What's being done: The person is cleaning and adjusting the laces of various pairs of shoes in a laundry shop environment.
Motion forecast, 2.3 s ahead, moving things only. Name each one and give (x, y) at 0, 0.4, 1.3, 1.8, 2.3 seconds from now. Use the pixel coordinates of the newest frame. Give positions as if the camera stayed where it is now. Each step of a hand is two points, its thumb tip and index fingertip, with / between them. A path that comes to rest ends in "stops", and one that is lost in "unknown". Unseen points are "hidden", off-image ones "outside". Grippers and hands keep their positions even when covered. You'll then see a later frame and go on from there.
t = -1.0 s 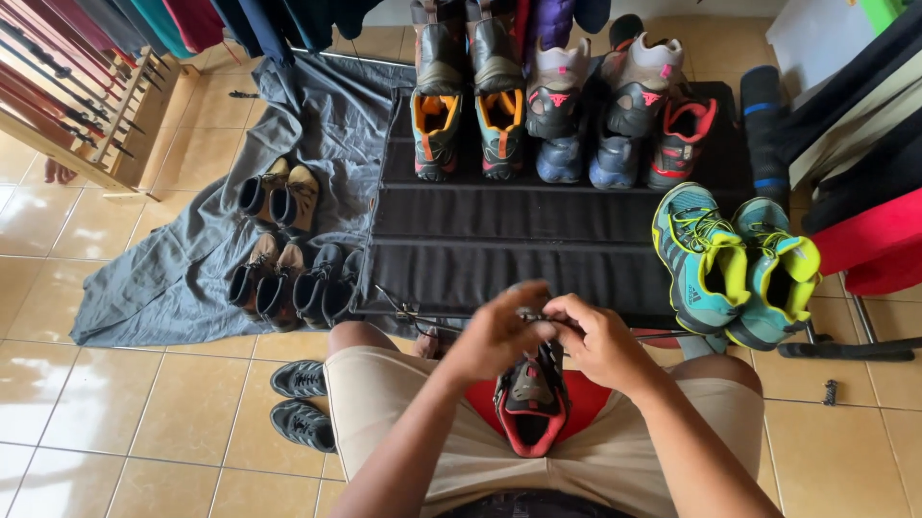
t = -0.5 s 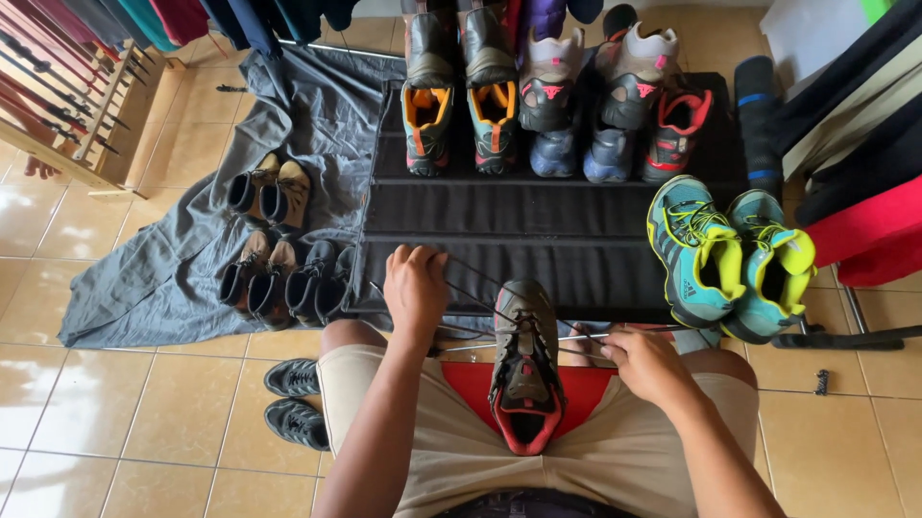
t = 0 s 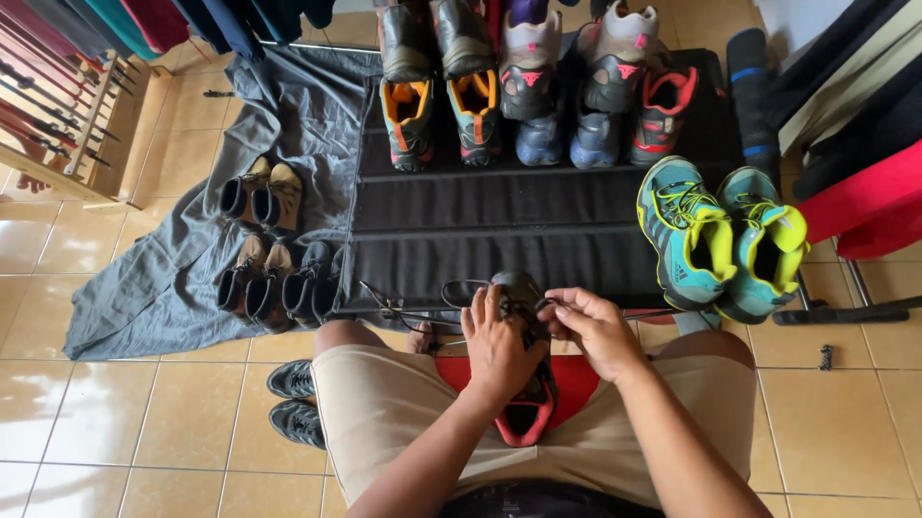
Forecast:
right hand: (558, 311)/(546, 297) (563, 297)/(562, 293) (550, 324)/(551, 310) (549, 321)/(557, 307) (538, 326)/(544, 322)

